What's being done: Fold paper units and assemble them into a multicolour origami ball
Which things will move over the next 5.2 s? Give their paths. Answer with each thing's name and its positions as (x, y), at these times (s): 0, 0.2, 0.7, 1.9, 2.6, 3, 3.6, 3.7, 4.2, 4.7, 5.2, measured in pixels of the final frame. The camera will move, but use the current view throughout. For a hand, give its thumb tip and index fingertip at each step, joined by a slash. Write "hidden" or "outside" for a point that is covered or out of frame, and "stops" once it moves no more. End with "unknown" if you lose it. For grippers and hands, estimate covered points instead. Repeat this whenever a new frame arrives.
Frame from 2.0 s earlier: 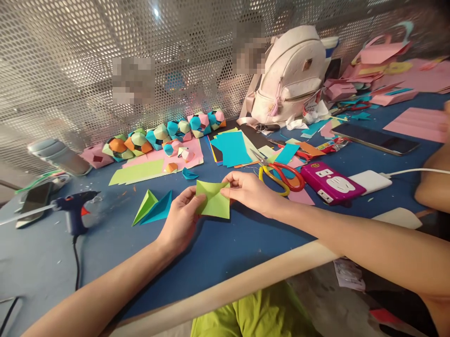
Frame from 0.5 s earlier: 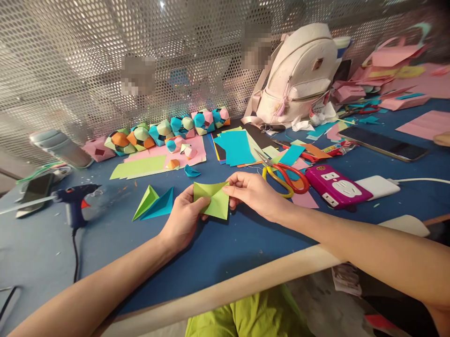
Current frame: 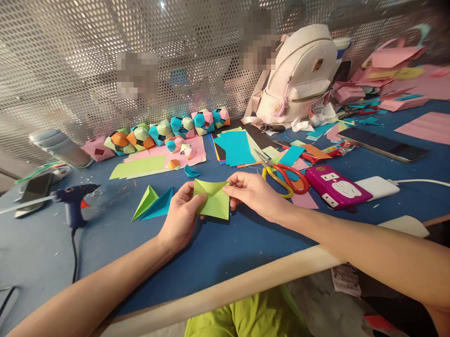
green paper origami unit: (212, 199) (213, 200) (216, 204) (219, 205) (219, 205) (216, 213) stops
left hand: (210, 194)/(205, 192) (212, 195)/(207, 193) (210, 195)/(214, 193) (220, 199)/(218, 205) (219, 198)/(218, 204) (214, 196)/(214, 202) (220, 207)/(216, 207) (219, 206)/(216, 207) (216, 203)/(218, 204) (220, 204)/(218, 201) (219, 205)/(216, 204)
right hand: (220, 191)/(226, 190) (219, 192)/(226, 191) (221, 191)/(225, 192) (223, 196)/(222, 200) (222, 196)/(223, 201) (223, 199)/(223, 207) (222, 201)/(223, 205) (222, 200)/(224, 204) (229, 201)/(217, 207) (229, 206)/(216, 210) (219, 206)/(222, 207)

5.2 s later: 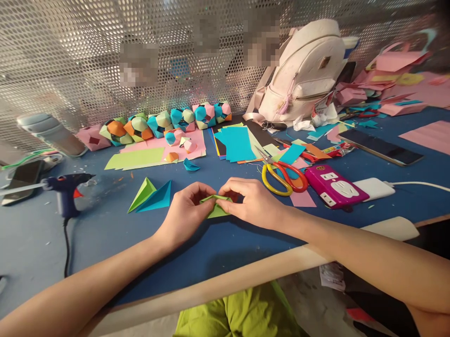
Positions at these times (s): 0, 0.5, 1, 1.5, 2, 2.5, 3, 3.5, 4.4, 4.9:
left hand: (219, 200)/(215, 199) (219, 201)/(218, 199) (217, 203)/(221, 204) (217, 201)/(213, 203) (220, 202)/(214, 201) (221, 205)/(222, 203) (220, 206)/(221, 206) (215, 199)/(218, 205) (211, 200)/(203, 204) (209, 202)/(205, 205)

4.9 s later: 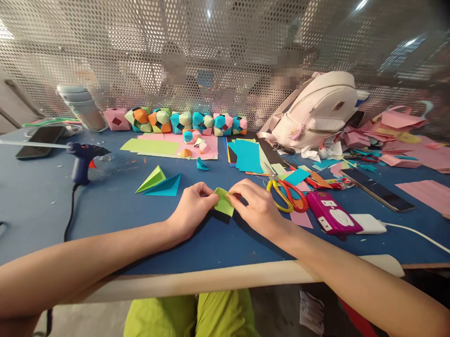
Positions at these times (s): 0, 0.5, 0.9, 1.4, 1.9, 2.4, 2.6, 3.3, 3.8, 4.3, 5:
green paper origami unit: (224, 201) (222, 203) (223, 206) (225, 207) (227, 207) (228, 209) (228, 210) (222, 203) (227, 204) (223, 191) (221, 196)
left hand: (217, 198)/(212, 200) (217, 197)/(213, 199) (219, 198)/(215, 200) (220, 199)/(216, 201) (224, 200)/(217, 203) (228, 203)/(221, 202) (229, 203)/(228, 202) (221, 196)/(219, 197) (222, 200)/(215, 201) (219, 190)/(209, 191) (225, 199)/(217, 195)
right hand: (233, 193)/(228, 199) (231, 193)/(228, 201) (224, 191)/(224, 197) (223, 195)/(224, 199) (224, 196)/(227, 201) (227, 199)/(231, 206) (227, 200)/(232, 207) (225, 198)/(228, 203) (230, 193)/(227, 201) (226, 196)/(228, 187) (227, 192)/(229, 192)

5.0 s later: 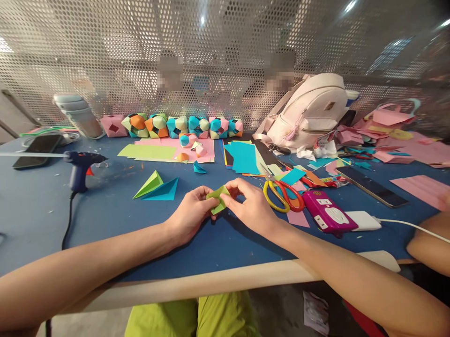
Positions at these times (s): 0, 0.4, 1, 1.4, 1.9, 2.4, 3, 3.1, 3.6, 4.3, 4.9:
left hand: (222, 202)/(214, 198) (224, 201)/(216, 201) (221, 202)/(213, 202) (223, 205)/(213, 203) (223, 203)/(212, 202) (226, 206)/(214, 205) (223, 207)/(220, 206) (223, 206)/(221, 205) (224, 203)/(221, 203) (222, 190)/(220, 197) (222, 198)/(219, 204)
right hand: (224, 195)/(225, 195) (227, 198)/(218, 202) (222, 201)/(219, 200) (228, 194)/(226, 202) (232, 180)/(227, 187) (219, 202)/(220, 204) (221, 201)/(224, 203) (222, 200)/(224, 202) (224, 198)/(226, 202) (227, 197)/(230, 204) (226, 199)/(229, 206)

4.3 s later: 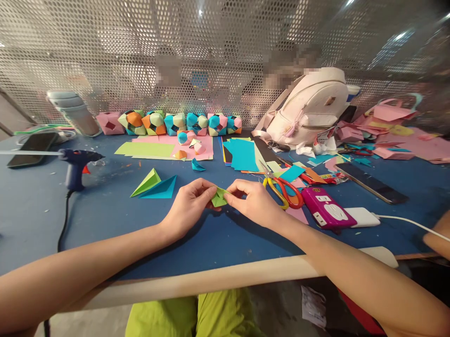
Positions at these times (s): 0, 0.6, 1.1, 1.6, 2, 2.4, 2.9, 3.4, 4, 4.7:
green paper origami unit: (219, 198) (220, 204) (221, 204) (223, 206) (217, 197) (217, 200) (217, 199) (216, 199) (223, 184) (223, 189)
left hand: (220, 187)/(218, 194) (220, 196)/(218, 201) (221, 196)/(221, 199) (223, 203)/(219, 205) (217, 196)/(212, 197) (216, 201)/(212, 199) (216, 201)/(217, 197) (219, 195)/(217, 202) (193, 157)/(193, 160) (200, 163)/(197, 161)
right hand: (225, 195)/(229, 201) (224, 196)/(227, 204) (225, 195)/(225, 203) (227, 191)/(227, 202) (224, 196)/(230, 204) (226, 197)/(229, 206) (225, 196)/(230, 205) (225, 195)/(230, 203) (229, 182)/(231, 189) (230, 185)/(230, 192)

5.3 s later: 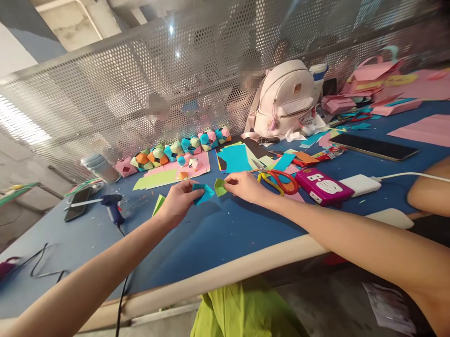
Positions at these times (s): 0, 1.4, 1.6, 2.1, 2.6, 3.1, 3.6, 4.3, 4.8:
green paper origami unit: (220, 187) (202, 195) (203, 191) (199, 190) (198, 190) (196, 190) (198, 188) (201, 203) (204, 192)
small blue paper origami unit: (203, 193) (192, 198) (192, 197) (200, 199) (191, 195) (191, 197) (195, 195) (199, 195) (196, 195)
left hand: (207, 190)/(202, 190) (200, 198)/(202, 195) (199, 197)/(200, 195) (200, 197)/(196, 198) (196, 192)/(196, 190) (196, 194)/(194, 194) (198, 194)/(199, 192) (200, 198)/(199, 193) (199, 193)/(196, 196)
right hand: (224, 185)/(225, 189) (203, 192)/(205, 193) (203, 187)/(206, 187) (201, 190)/(205, 190) (198, 196)/(202, 193) (199, 197)/(204, 196) (204, 192)/(208, 192) (206, 190)/(207, 191) (202, 195)/(205, 193)

